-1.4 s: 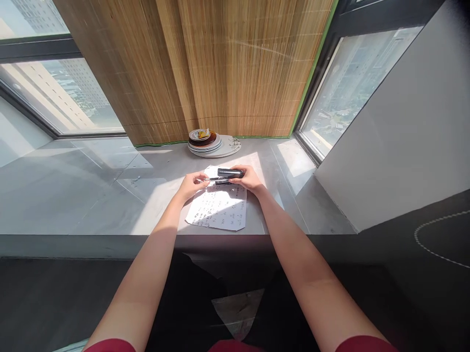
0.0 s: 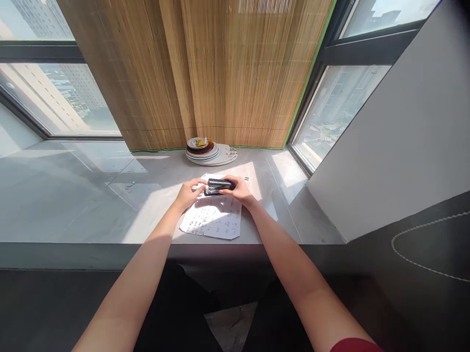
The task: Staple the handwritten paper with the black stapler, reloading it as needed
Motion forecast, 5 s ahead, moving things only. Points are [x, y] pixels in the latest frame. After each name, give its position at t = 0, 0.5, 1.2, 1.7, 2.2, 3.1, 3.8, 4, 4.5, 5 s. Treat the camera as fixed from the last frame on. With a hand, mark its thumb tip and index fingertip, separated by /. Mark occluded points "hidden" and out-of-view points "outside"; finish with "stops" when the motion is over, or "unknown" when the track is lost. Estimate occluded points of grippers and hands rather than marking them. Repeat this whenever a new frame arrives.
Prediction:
black stapler: [219, 187] [259, 187] [255, 186] [254, 185] [254, 185] [249, 186] stops
handwritten white paper: [213, 212] [216, 216] [219, 234] stops
left hand: [207, 187]/[208, 185] [210, 196]/[216, 191] [237, 201]/[242, 195] [236, 199]/[245, 196] [236, 199]/[244, 196] [239, 202]/[247, 198] [237, 196]/[242, 196] stops
right hand: [218, 190]/[219, 182] [256, 189]/[257, 181] [254, 187]/[251, 180] [255, 187]/[250, 180] [254, 187]/[249, 180] [253, 188]/[243, 178] [255, 188]/[243, 177] [254, 188]/[242, 179] [254, 189]/[242, 179] [250, 189]/[241, 180]

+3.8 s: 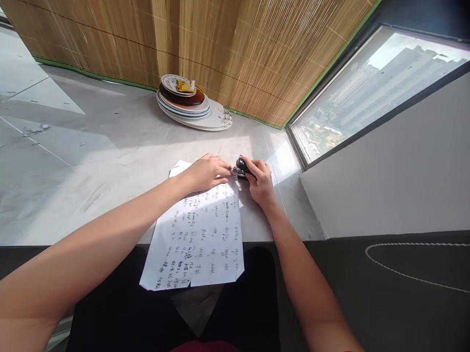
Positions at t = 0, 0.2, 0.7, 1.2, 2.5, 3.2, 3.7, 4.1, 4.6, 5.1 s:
black stapler: [242, 167] [242, 168] [242, 169] [242, 168] [235, 169] [218, 172] stops
handwritten white paper: [198, 227] [199, 227] [198, 226] [197, 226] [219, 212] stops
left hand: [228, 180]/[232, 180] [228, 180]/[232, 180] [229, 180]/[231, 181] [230, 180]/[230, 184] [194, 130]/[195, 144] [168, 122]/[171, 136] [131, 138]/[135, 149] [84, 155]/[79, 147] [83, 158]/[86, 148] [80, 155]/[54, 142]
right hand: [250, 173]/[240, 157] [250, 173]/[238, 158] [250, 174]/[238, 159] [245, 173]/[236, 160] [232, 177]/[237, 174] [250, 164]/[244, 164] [206, 155]/[208, 146] [164, 148]/[162, 131] [225, 157]/[225, 148] [226, 152]/[223, 151]

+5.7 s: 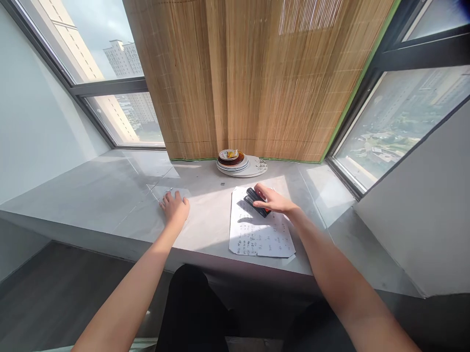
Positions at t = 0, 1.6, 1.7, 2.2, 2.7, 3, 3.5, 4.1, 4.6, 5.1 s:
black stapler: [256, 201] [248, 205] [248, 205] [248, 205] [248, 205] [244, 204] [235, 202] [245, 193] [239, 202] [244, 201]
left hand: [183, 199]/[180, 194] [225, 216]/[226, 201] [225, 216]/[225, 201] [225, 214]/[225, 203] [224, 213]/[225, 203] [223, 211]/[224, 201] [202, 198]/[218, 197] [210, 203]/[216, 198] [233, 207]/[234, 210] [233, 208]/[232, 209]

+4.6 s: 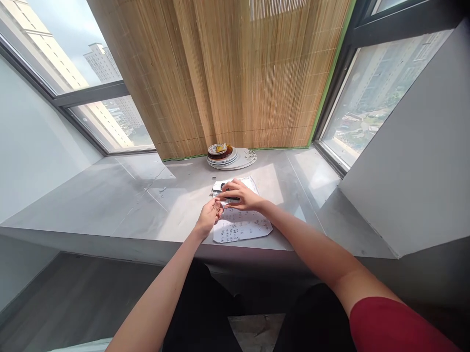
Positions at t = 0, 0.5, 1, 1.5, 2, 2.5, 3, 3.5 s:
black stapler: [228, 194] [233, 192] [234, 193] [234, 193] [234, 193] [241, 180] stops
small strip of staples: [214, 178] [214, 178] [214, 178] [214, 178] [222, 170] hidden hidden hidden
left hand: [221, 199]/[224, 201] [221, 199]/[222, 201] [219, 198]/[222, 205] [214, 179]/[214, 176] [223, 171]/[222, 171] [217, 166]/[217, 163] [231, 179]/[233, 177] [231, 180]/[234, 179]
right hand: [223, 206]/[218, 198] [233, 185]/[235, 188] [273, 173]/[273, 174] [276, 172]/[272, 171] [237, 182]/[235, 180] [242, 183]/[239, 177] [246, 180]/[243, 175] [243, 181]/[241, 178]

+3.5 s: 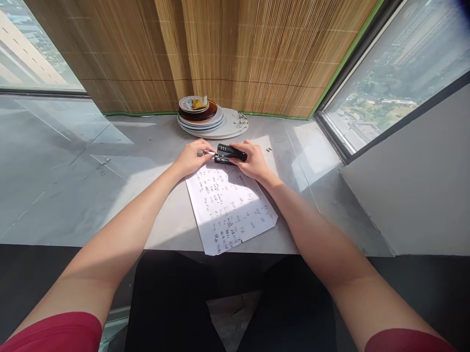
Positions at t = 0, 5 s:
black stapler: [230, 154] [240, 152]
right hand: [229, 158]/[226, 153] [239, 153]/[238, 143]

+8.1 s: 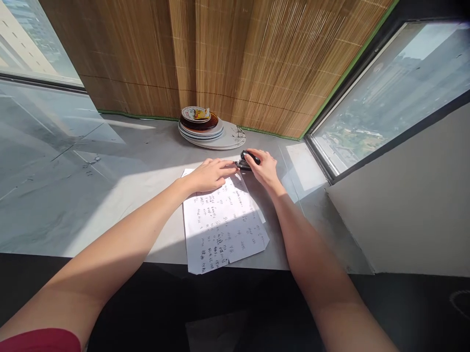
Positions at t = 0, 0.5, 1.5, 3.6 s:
black stapler: [248, 161] [245, 162] [243, 164] [250, 198]
handwritten white paper: [222, 219] [219, 220] [219, 218] [248, 221]
left hand: [223, 178]/[237, 174] [224, 180]/[240, 174] [225, 180]/[240, 176] [194, 143]/[182, 150]
right hand: [247, 154]/[243, 154] [242, 152]/[239, 157] [239, 154]/[237, 160] [267, 167]/[268, 172]

